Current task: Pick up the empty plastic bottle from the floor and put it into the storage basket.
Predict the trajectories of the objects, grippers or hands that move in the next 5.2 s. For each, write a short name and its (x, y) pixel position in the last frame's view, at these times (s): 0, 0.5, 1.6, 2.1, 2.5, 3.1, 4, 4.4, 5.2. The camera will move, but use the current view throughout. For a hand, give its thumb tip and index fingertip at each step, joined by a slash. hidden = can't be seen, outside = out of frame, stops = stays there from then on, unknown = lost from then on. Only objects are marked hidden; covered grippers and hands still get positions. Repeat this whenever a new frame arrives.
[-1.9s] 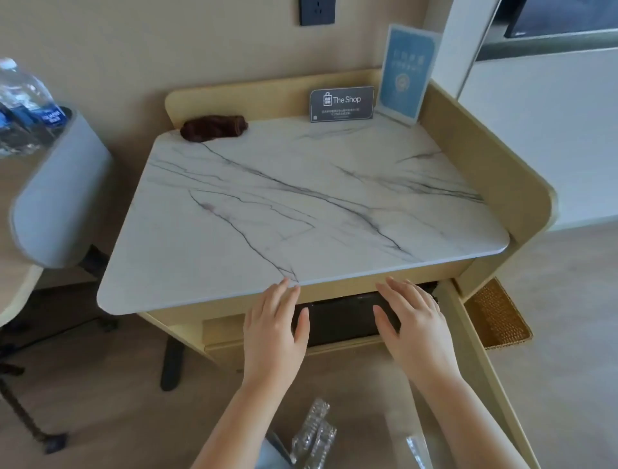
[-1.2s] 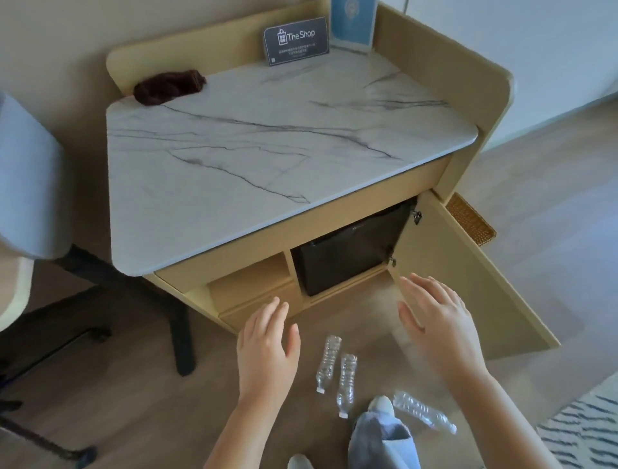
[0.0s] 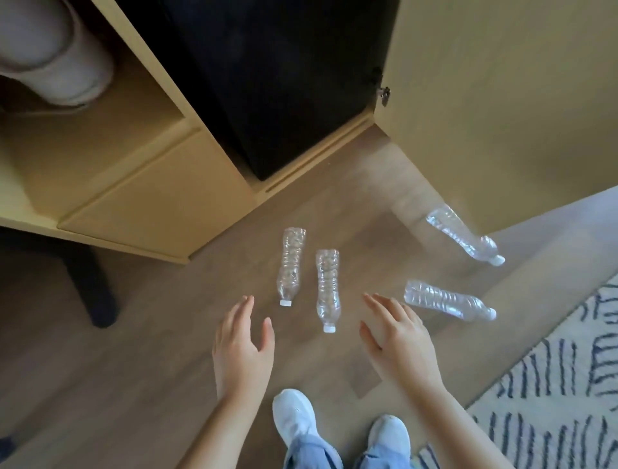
clear empty plastic bottle: (291, 265) (291, 265) (298, 273) (345, 221) hidden hidden hidden hidden hidden
clear empty plastic bottle: (328, 288) (328, 288) (344, 291) (450, 245) hidden hidden hidden hidden hidden
left hand: (266, 324)/(253, 300) (290, 303)/(278, 288) (301, 299)/(279, 282) (339, 293)/(292, 252) unknown
right hand: (365, 332)/(364, 302) (339, 308)/(346, 288) (337, 306)/(353, 281) (430, 284)/(485, 223) unknown

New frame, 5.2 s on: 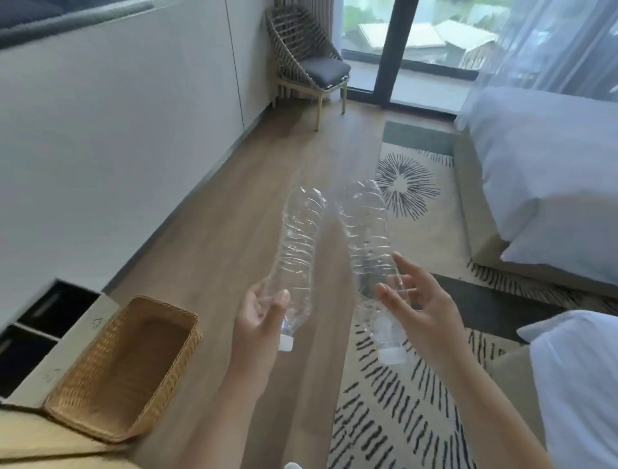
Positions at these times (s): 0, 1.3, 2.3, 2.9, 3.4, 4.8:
clear empty plastic bottle: (296, 265) (58, 261) (124, 337) (146, 346) stops
clear empty plastic bottle: (373, 271) (107, 215) (150, 311) (162, 331) (167, 331) (161, 329)
left hand: (287, 295)/(274, 276) (69, 264)/(51, 275) (134, 334)/(122, 349) (158, 345)/(144, 357) (167, 347)/(154, 353) (52, 274)/(40, 279)
right hand: (381, 292)/(391, 250) (115, 218)/(108, 206) (151, 312)/(154, 306) (165, 334)/(168, 327) (170, 335)/(172, 327) (70, 255)/(64, 249)

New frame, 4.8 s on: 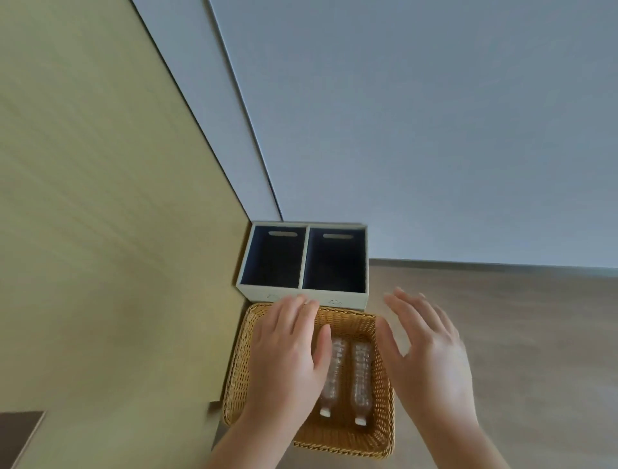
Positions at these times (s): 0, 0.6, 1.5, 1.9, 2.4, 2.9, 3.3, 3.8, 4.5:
left hand: (327, 330)/(315, 307) (223, 347)/(205, 268) unknown
right hand: (380, 323)/(386, 301) (534, 381)/(565, 255) unknown

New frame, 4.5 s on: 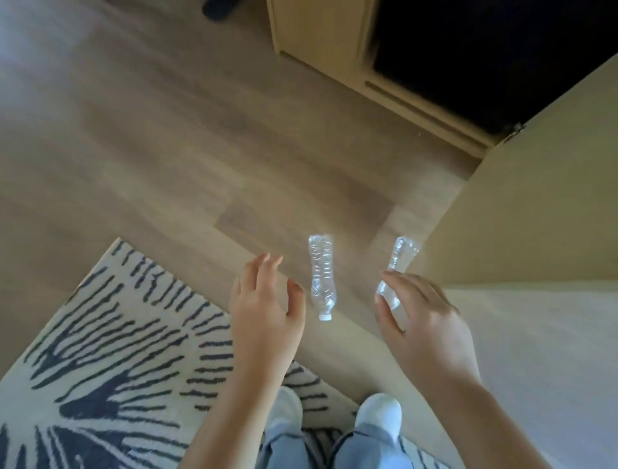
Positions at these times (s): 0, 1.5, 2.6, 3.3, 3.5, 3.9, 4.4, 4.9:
clear empty plastic bottle: (323, 276) (326, 271) (334, 230) outside hidden hidden hidden hidden
clear empty plastic bottle: (398, 269) (392, 273) (403, 220) outside hidden hidden hidden hidden
left hand: (290, 282)/(279, 256) (338, 296)/(322, 274) (359, 269)/(319, 234) unknown
right hand: (382, 293)/(383, 276) (371, 298)/(390, 276) (378, 277)/(412, 233) outside unknown

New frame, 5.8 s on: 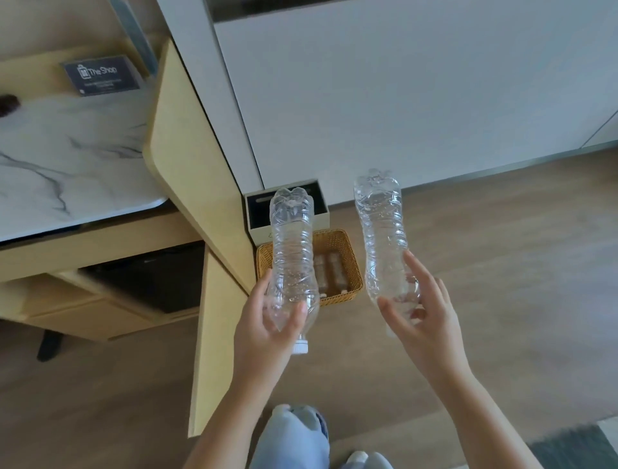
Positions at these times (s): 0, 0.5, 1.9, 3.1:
clear empty plastic bottle: (294, 268) (262, 180) (285, 254) (291, 279)
clear empty plastic bottle: (386, 250) (318, 178) (312, 250) (308, 275)
left hand: (305, 305)/(276, 266) (268, 197)/(253, 181) (294, 262)/(280, 258) (296, 290)/(285, 283)
right hand: (376, 302)/(401, 255) (312, 210)/(326, 178) (310, 264)/(315, 249) (307, 288)/(314, 274)

